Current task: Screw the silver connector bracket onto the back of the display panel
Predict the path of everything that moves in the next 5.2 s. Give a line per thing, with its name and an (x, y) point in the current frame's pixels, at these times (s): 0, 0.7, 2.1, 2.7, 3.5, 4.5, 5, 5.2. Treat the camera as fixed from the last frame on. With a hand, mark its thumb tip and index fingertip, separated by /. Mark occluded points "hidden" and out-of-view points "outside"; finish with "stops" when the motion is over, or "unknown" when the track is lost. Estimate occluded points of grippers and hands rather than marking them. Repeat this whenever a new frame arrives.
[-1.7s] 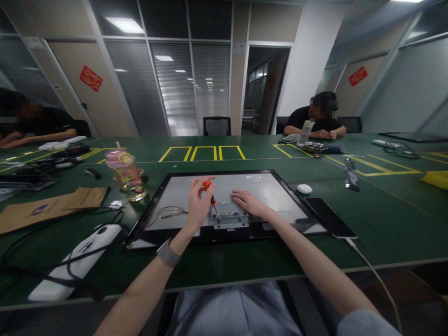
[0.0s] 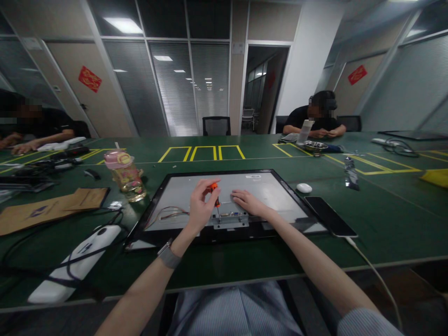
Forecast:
left hand: (218, 189)/(220, 182) (213, 187)/(218, 178) (213, 185)/(214, 183) (208, 183)/(215, 180) (225, 201)/(222, 191) (214, 193)/(222, 180) (209, 182)/(215, 177) (217, 187)/(219, 181)

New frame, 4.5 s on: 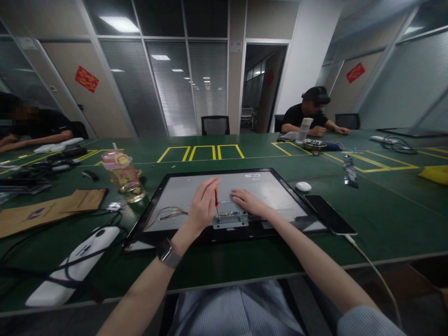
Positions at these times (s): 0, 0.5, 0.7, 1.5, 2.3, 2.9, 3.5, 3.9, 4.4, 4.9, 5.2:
left hand: (213, 193)/(222, 179) (208, 181)/(214, 176) (217, 187)/(218, 181) (218, 190)/(226, 180) (227, 202)/(236, 188) (216, 182)/(219, 174) (220, 191)/(221, 180) (220, 191)/(221, 180) (213, 183)/(219, 181) (212, 188)/(219, 178) (218, 191)/(216, 184)

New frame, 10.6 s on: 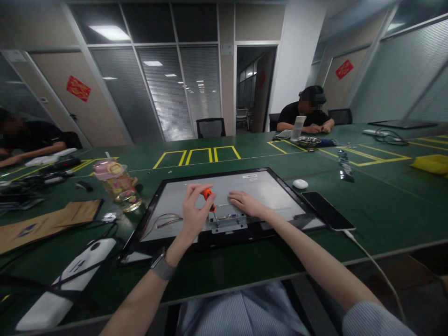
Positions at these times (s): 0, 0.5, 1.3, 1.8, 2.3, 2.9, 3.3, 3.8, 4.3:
left hand: (211, 194)/(212, 187) (205, 191)/(211, 185) (211, 193)/(211, 185) (211, 194)/(213, 184) (203, 191)/(210, 182) (205, 193)/(208, 182) (202, 192)/(208, 182) (206, 192)/(209, 184) (206, 192)/(208, 183)

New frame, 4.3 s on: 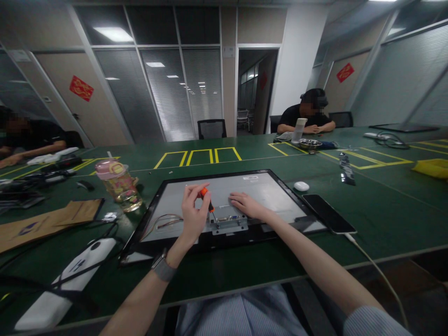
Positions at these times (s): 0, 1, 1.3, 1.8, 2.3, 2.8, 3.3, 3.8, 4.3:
left hand: (207, 193)/(209, 184) (202, 190)/(209, 184) (206, 190)/(209, 183) (205, 190)/(210, 184) (213, 193)/(212, 188) (208, 192)/(212, 185) (201, 193)/(210, 185) (209, 193)/(207, 189) (213, 195)/(203, 195)

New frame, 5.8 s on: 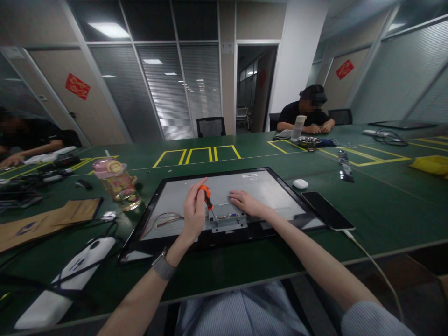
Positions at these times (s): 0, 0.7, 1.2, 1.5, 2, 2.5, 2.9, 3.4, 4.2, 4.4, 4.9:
left hand: (203, 190)/(208, 180) (204, 189)/(211, 181) (205, 190)/(210, 180) (204, 191)/(212, 181) (203, 190)/(210, 180) (206, 189)/(208, 181) (211, 193)/(214, 184) stops

